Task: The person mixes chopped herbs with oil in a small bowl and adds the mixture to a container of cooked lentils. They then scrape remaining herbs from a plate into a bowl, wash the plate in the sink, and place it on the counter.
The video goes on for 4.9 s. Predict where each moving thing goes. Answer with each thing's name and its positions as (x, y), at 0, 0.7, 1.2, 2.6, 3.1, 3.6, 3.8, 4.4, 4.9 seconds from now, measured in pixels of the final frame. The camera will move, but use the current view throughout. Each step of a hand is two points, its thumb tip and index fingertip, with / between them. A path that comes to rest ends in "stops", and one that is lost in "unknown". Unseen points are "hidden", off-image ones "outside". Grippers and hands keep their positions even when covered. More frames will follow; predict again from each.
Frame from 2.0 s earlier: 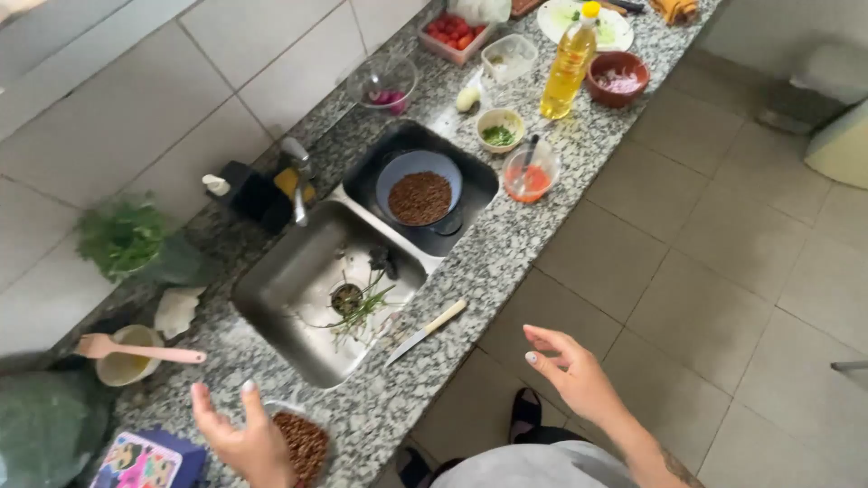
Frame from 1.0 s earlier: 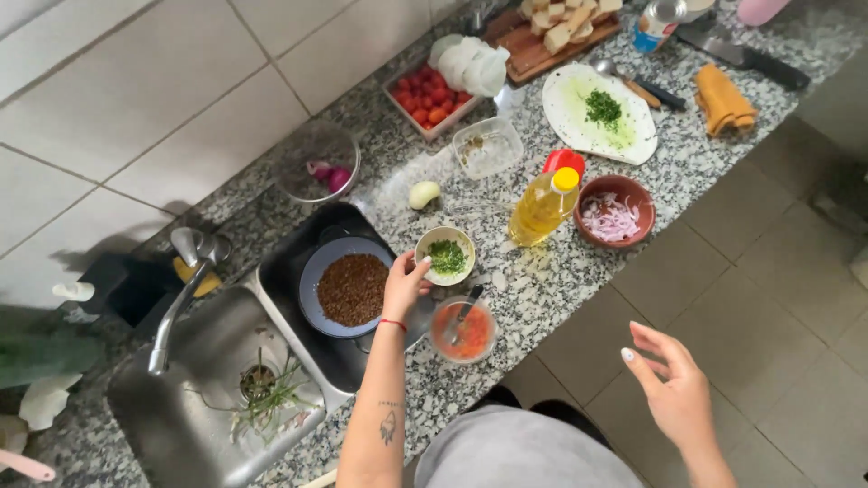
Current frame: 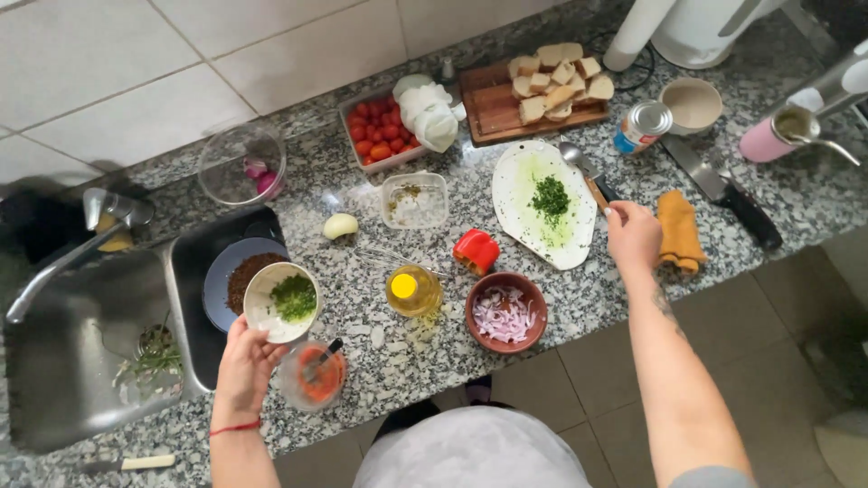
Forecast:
small cream bowl: (282, 301) (283, 359) (244, 425) (256, 424) (312, 290) (331, 263) stops
wooden-handled spoon: (590, 182) (603, 179) (455, 272) (381, 418) (554, 372) (688, 336) (666, 322) (630, 162) (618, 149)
left hand: (266, 333)/(265, 310) (248, 388)/(255, 361) (191, 476)/(217, 427) outside/(224, 442) (277, 313)/(276, 299) (305, 274)/(306, 263) (257, 293)/(259, 285) (568, 235)/(565, 224) (572, 199)/(558, 185)
right hand: (613, 210)/(609, 208) (627, 202)/(620, 201) (490, 296)/(475, 274) (445, 473)/(450, 428) unknown

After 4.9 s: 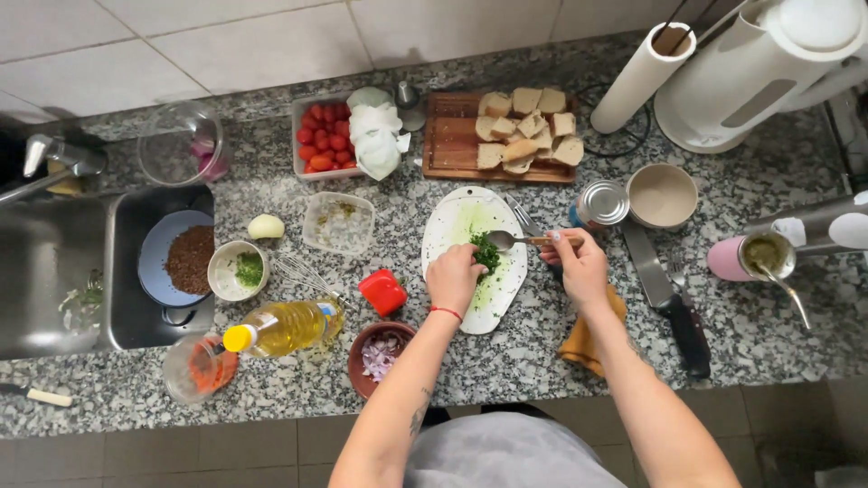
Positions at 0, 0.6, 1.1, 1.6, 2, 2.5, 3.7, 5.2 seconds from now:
wooden-handled spoon: (532, 240) (529, 245) (536, 252) (529, 257) (529, 266) (523, 235) (477, 307) outside
left hand: (486, 270)/(477, 251) (483, 259)/(482, 248) (452, 269)/(453, 256) (437, 311)/(437, 303) (453, 295)/(452, 282) (462, 262)/(456, 252) (379, 319)/(403, 301) outside
right hand: (556, 231)/(550, 233) (556, 230)/(547, 234) (567, 240)/(557, 245) (566, 250)/(558, 253) (565, 259)/(555, 262) (551, 222)/(547, 227) (518, 290)/(510, 295) outside

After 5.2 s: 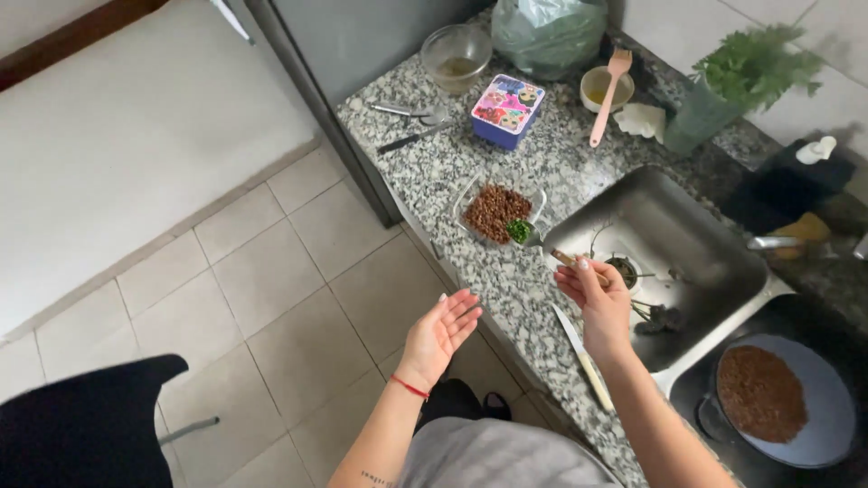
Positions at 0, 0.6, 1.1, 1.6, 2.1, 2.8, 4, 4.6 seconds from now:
wooden-handled spoon: (556, 253) (511, 210) (503, 211) (532, 205) (529, 216) (487, 221) (518, 206) (524, 231)
left hand: (445, 295)/(466, 291) (450, 200)/(448, 201) (456, 202)/(457, 203) (460, 217)/(458, 216) (464, 223)/(462, 223) (468, 231)/(466, 229) (468, 232)/(466, 230) (469, 220)/(467, 226)
right hand: (582, 262)/(579, 262) (516, 230)/(516, 218) (511, 228)/(511, 226) (551, 216)/(545, 220) (532, 228)/(534, 232) (490, 239)/(487, 231) (513, 219)/(516, 212) (518, 255)/(531, 241)

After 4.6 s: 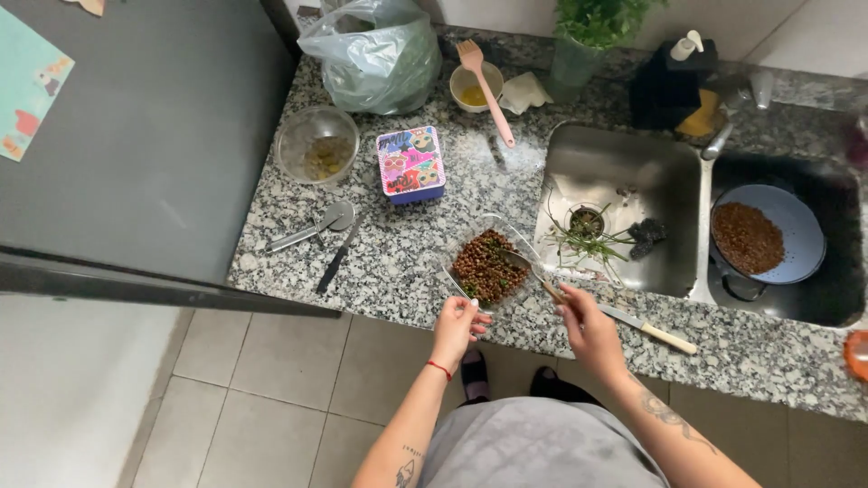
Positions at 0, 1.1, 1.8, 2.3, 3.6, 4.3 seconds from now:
wooden-handled spoon: (545, 283) (640, 312) outside outside outside outside
clear square container of lentils: (490, 264) (508, 270) hidden hidden hidden (481, 264)
left hand: (474, 301)/(473, 306) (506, 311)/(504, 317) outside outside outside outside
right hand: (560, 310)/(560, 289) (658, 339)/(638, 323) outside outside outside outside

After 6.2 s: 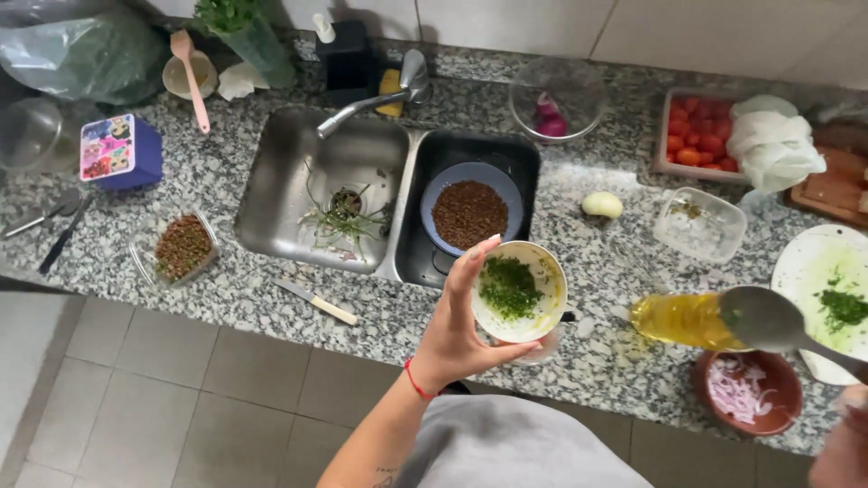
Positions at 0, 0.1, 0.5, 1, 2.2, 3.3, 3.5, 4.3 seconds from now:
small cream bowl: (518, 290) (490, 287) (408, 282) (394, 283) (418, 272) stops
wooden-handled spoon: hidden (707, 341) (449, 300) (452, 313) (481, 294) (406, 277) (401, 263) (400, 269)
left hand: (536, 342)/(481, 245) (493, 339)/(439, 237) (377, 324)/(328, 219) (343, 325)/(305, 211) (379, 314)/(336, 201) stops

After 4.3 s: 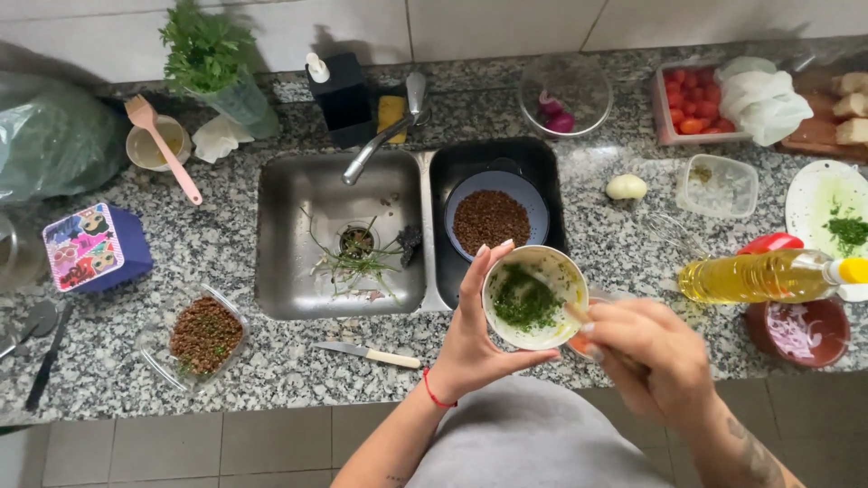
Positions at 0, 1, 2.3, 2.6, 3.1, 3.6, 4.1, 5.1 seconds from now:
small cream bowl: (533, 297) (497, 298) (10, 486) (12, 469) outside outside (3, 481) (41, 449)
wooden-handled spoon: (572, 310) (545, 305) (170, 411) (141, 404) (169, 368) (160, 389) (162, 374) (85, 442)
left hand: (553, 358)/(488, 252) (533, 340)/(452, 276) outside outside outside outside outside (98, 472)/outside
right hand: (595, 352)/(588, 337) (597, 301)/(590, 300) (197, 399)/(195, 399) (164, 390)/(166, 387) (183, 380)/(171, 377) (175, 404)/(166, 403) (188, 381)/(167, 379) (95, 429)/(102, 423)

